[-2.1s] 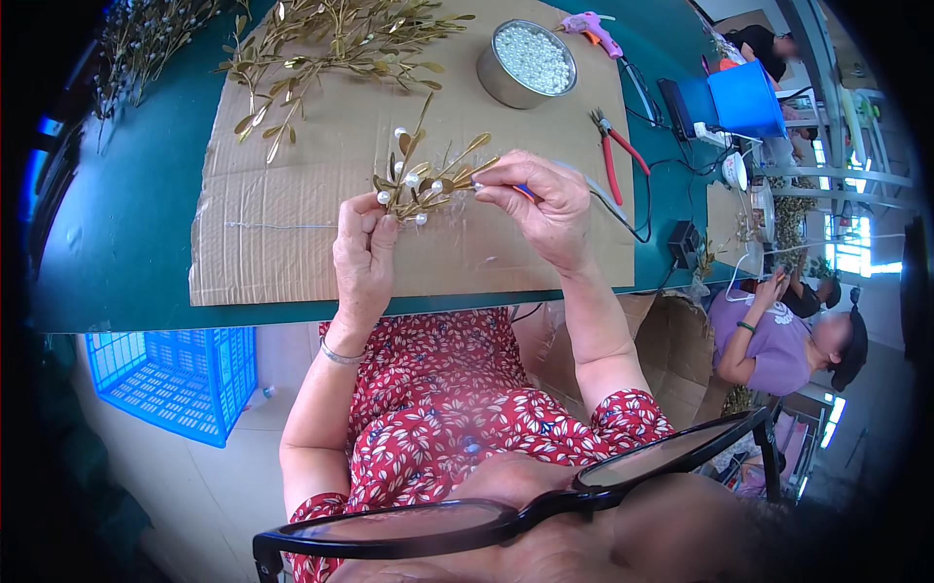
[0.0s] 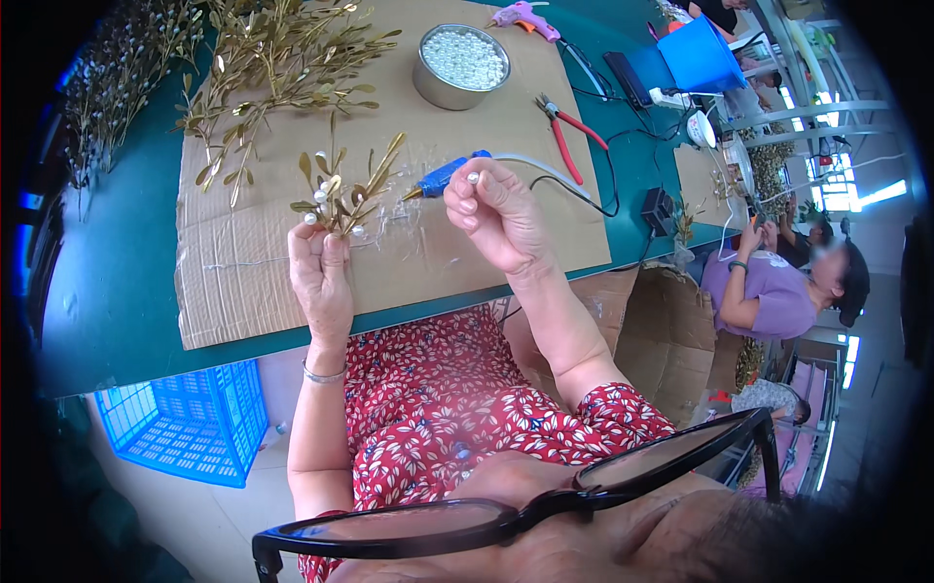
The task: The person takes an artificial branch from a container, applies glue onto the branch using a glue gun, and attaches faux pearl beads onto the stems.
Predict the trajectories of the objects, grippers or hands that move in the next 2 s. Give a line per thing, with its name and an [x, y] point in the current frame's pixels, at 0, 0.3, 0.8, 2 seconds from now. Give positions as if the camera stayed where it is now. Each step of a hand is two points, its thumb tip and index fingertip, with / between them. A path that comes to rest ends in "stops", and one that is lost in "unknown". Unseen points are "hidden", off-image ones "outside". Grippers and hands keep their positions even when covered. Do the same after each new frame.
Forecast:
gold leafy branch with pearls: [347, 194] [364, 197] [369, 199] [374, 203]
white faux pearl bead: [473, 178] [426, 189] [417, 194] [425, 193]
left hand: [332, 235]/[327, 224] [340, 236]/[334, 222] [344, 237]/[337, 223] [351, 239]/[343, 227]
right hand: [488, 175]/[469, 170] [436, 189]/[426, 177] [424, 197]/[416, 183] [429, 200]/[428, 191]

